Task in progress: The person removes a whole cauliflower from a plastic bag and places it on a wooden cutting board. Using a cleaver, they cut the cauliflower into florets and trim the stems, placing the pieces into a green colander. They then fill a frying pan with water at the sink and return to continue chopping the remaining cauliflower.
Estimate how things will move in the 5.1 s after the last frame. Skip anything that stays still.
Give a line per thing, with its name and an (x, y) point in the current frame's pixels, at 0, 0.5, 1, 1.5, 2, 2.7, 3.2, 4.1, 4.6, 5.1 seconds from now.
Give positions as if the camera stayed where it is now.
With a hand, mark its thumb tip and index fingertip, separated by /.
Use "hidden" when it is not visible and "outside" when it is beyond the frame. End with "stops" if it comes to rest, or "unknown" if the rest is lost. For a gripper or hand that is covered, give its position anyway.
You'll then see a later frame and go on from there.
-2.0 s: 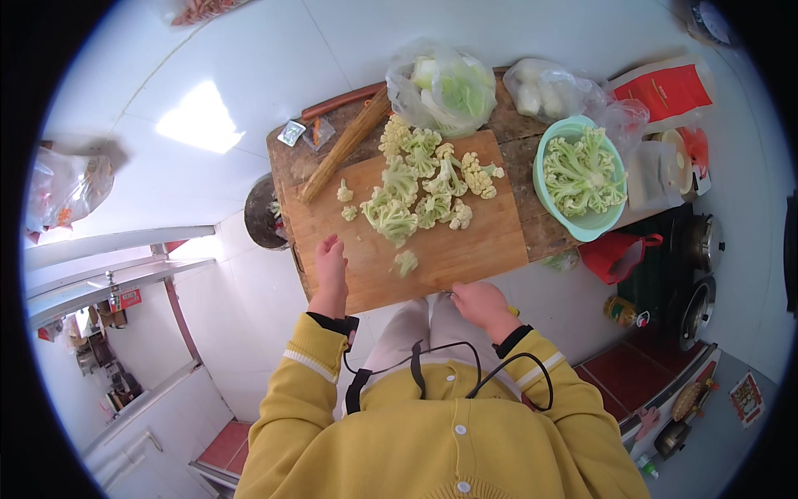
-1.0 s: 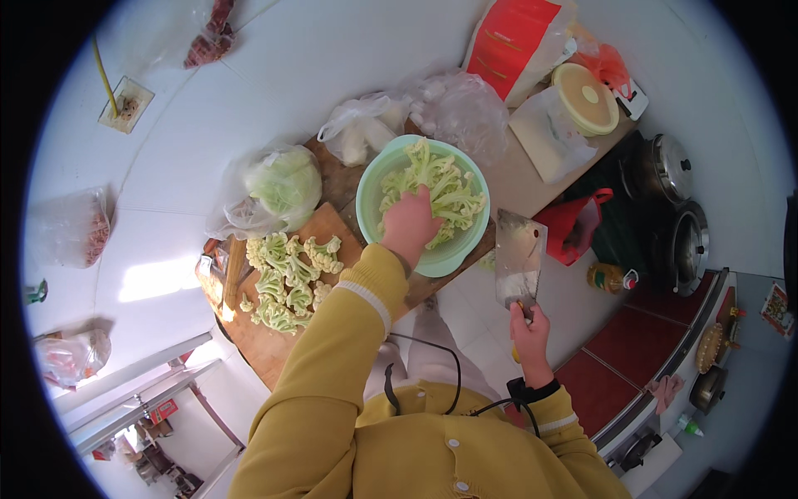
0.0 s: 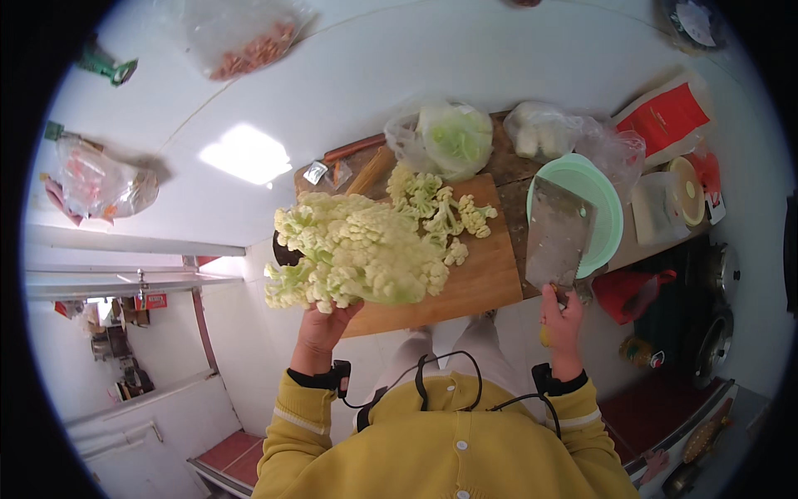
cleaver with yellow handle: (557, 243) (427, 255) (347, 258) (354, 249) (350, 250) (352, 239) (367, 249) (360, 250) (347, 244) (342, 262)
large cauliflower chunk with stem: (355, 253) (327, 272) (351, 261) (356, 264) (354, 267) (357, 272) (352, 274) (343, 279) (343, 284) (343, 287)
left hand: (330, 294)/(333, 270) (316, 299)/(308, 285) (353, 287)/(335, 275) (364, 292)/(345, 275) (366, 291)/(348, 274) (371, 298)/(353, 277) (358, 291)/(341, 277) (340, 284)/(330, 280) (333, 293)/(326, 284) (335, 300)/(330, 288)
right hand: (545, 290)/(544, 292) (427, 308)/(435, 304) (376, 290)/(379, 284) (381, 275)/(387, 272) (381, 269)/(384, 265) (382, 263)/(386, 253) (388, 286)/(395, 276) (370, 289)/(378, 282) (368, 279)/(371, 272) (365, 291)/(369, 283)

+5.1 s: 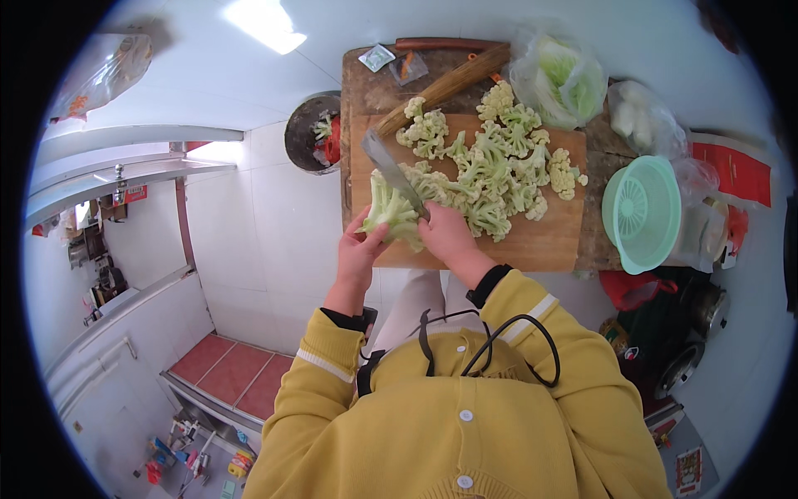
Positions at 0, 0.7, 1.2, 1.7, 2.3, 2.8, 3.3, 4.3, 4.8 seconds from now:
cleaver with yellow handle: (397, 177) (393, 165) (400, 179) (410, 167) (403, 194) (394, 193) (401, 188) (513, 182) (603, 226)
large cauliflower chunk with stem: (393, 210) (400, 216) (402, 212) (378, 213) (372, 214) (383, 217) (332, 209) (324, 127) (324, 127)
left hand: (383, 226)/(373, 207) (387, 240)/(376, 212) (392, 238)/(382, 209) (366, 229)/(360, 209) (354, 222)/(363, 216) (362, 224)/(374, 220) (306, 223)/(321, 217) (377, 222)/(374, 211) (441, 250)/(437, 242)
right hand: (420, 221)/(425, 211) (432, 205)/(432, 194) (438, 213)/(437, 206) (435, 210)/(439, 202) (423, 244)/(428, 235) (417, 233)/(419, 231) (425, 230)/(430, 223) (508, 239)/(513, 232) (576, 269)/(581, 266)

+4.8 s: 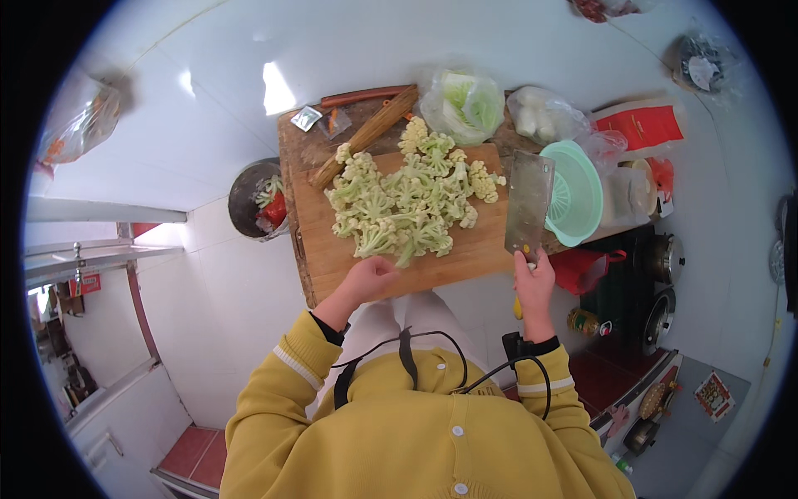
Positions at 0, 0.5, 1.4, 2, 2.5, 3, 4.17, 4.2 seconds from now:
cleaver with yellow handle: (529, 210) (572, 229) (559, 246) (530, 211) (498, 192) (494, 197) stops
cauliflower floret: (484, 182) (484, 182) (487, 200) (492, 223) (498, 233) (501, 230) (487, 236) (485, 236)
left hand: (394, 276)/(389, 271) (465, 245)/(457, 237) (477, 217)/(485, 187) (485, 234)/(479, 217) (496, 247)/(488, 224) (499, 246)/(492, 226) (485, 249)/(476, 233) (482, 250)/(473, 233)
right hand: (518, 253)/(522, 250) (564, 264)/(564, 265) (567, 279)/(567, 280) (540, 250)/(542, 248) (512, 229)/(512, 224) (507, 233)/(508, 228) (495, 231)/(499, 223) (495, 231)/(498, 224)

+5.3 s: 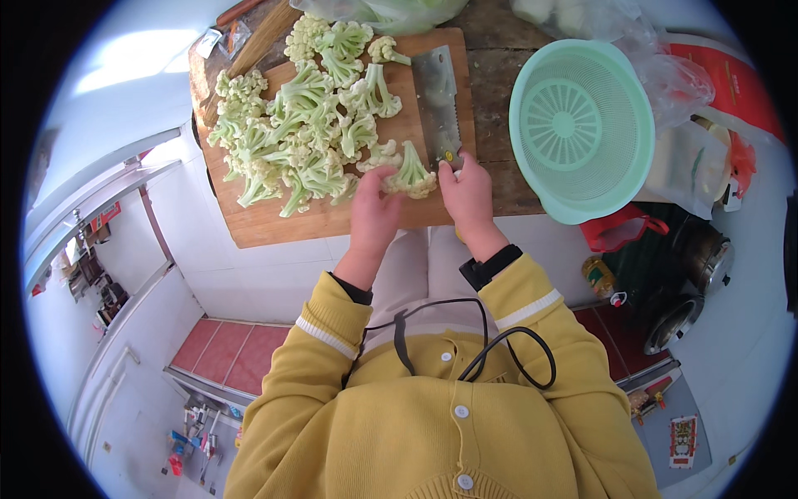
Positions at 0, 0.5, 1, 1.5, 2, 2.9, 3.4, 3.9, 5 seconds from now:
cleaver with yellow handle: (438, 110) (454, 100) (434, 103) (441, 107) (434, 110) (429, 115) (449, 110) (432, 111) (432, 112)
cauliflower floret: (410, 173) (430, 170) (430, 163) (421, 177) (422, 174) (417, 169) (427, 171) (422, 162) (414, 163)
left hand: (400, 195)/(394, 172) (418, 190)/(414, 161) (426, 186)/(421, 161) (402, 198)/(400, 174) (404, 194)/(407, 173) (404, 189)/(403, 173) (415, 192)/(416, 173) (418, 191)/(418, 174) (411, 188)/(407, 176)

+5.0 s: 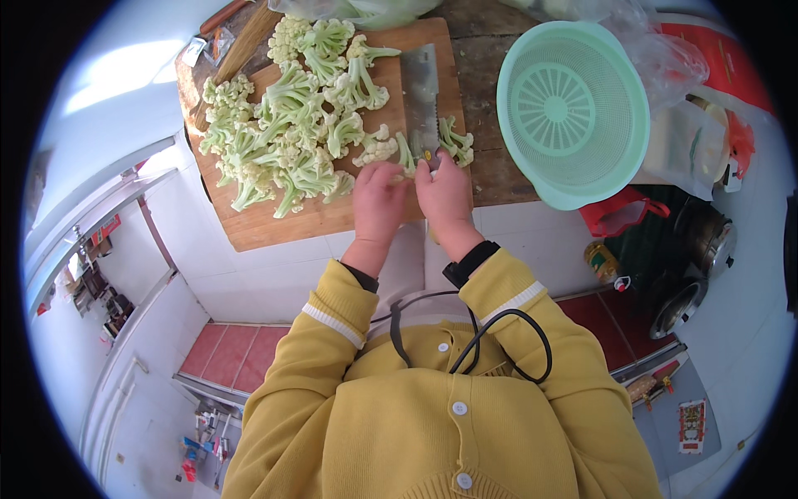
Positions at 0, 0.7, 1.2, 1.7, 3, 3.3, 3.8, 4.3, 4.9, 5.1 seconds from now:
cleaver with yellow handle: (420, 104) (431, 105) (436, 96) (423, 100) (419, 93) (449, 106) (479, 149) (491, 170) (467, 182) (473, 180)
handful of sliced cauliflower pieces: (456, 142) (456, 142) (456, 142) (456, 142) (456, 142) (456, 142) (456, 142) (444, 159) (441, 162) (455, 156)
left hand: (403, 182)/(398, 169) (406, 185)/(406, 172) (396, 179)/(386, 164) (400, 171)/(390, 161) (405, 170)/(396, 160) (407, 185)/(394, 167) (438, 179)/(400, 145) (430, 180)/(393, 150) (452, 181)/(404, 155) (463, 176)/(420, 149)
right hand: (422, 162)/(433, 153) (424, 158)/(439, 146) (427, 153)/(440, 140) (421, 155)/(433, 146) (413, 146)/(427, 143) (467, 174)/(476, 166) (499, 206)/(505, 204) (512, 223)/(518, 220) (483, 232)/(486, 218) (490, 236)/(492, 221)

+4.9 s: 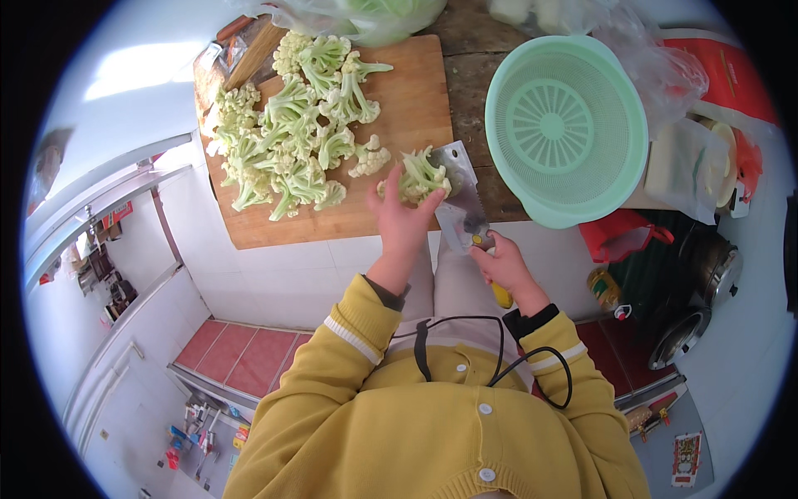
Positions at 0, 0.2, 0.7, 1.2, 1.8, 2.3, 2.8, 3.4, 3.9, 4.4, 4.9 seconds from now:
cleaver with yellow handle: (459, 200) (463, 197) (611, 184) (610, 194) (626, 204) (569, 157) (438, 109) (461, 89) hidden hidden hidden
handful of sliced cauliflower pieces: (420, 176) (428, 170) (576, 142) (564, 135) (566, 118) stops
left hand: (440, 197)/(396, 169) (446, 191)/(408, 163) (533, 129)/(531, 131) (544, 119)/(537, 124) (539, 110)/(519, 91) (382, 178)/(376, 163) (266, 318)/(262, 305) (294, 401)/(293, 397) (305, 418)/(309, 415) (360, 443)/(363, 437) (461, 456)/(460, 450)
right hand: (471, 250)/(477, 236) (475, 254)/(481, 239) (595, 251)/(596, 239) (594, 255)/(593, 242) (605, 256)/(601, 248) (563, 245)/(570, 226) (444, 187)/(442, 149) (452, 132)/(455, 116) (268, 237)/(268, 226) (245, 303)/(251, 293) (273, 328)/(271, 323)

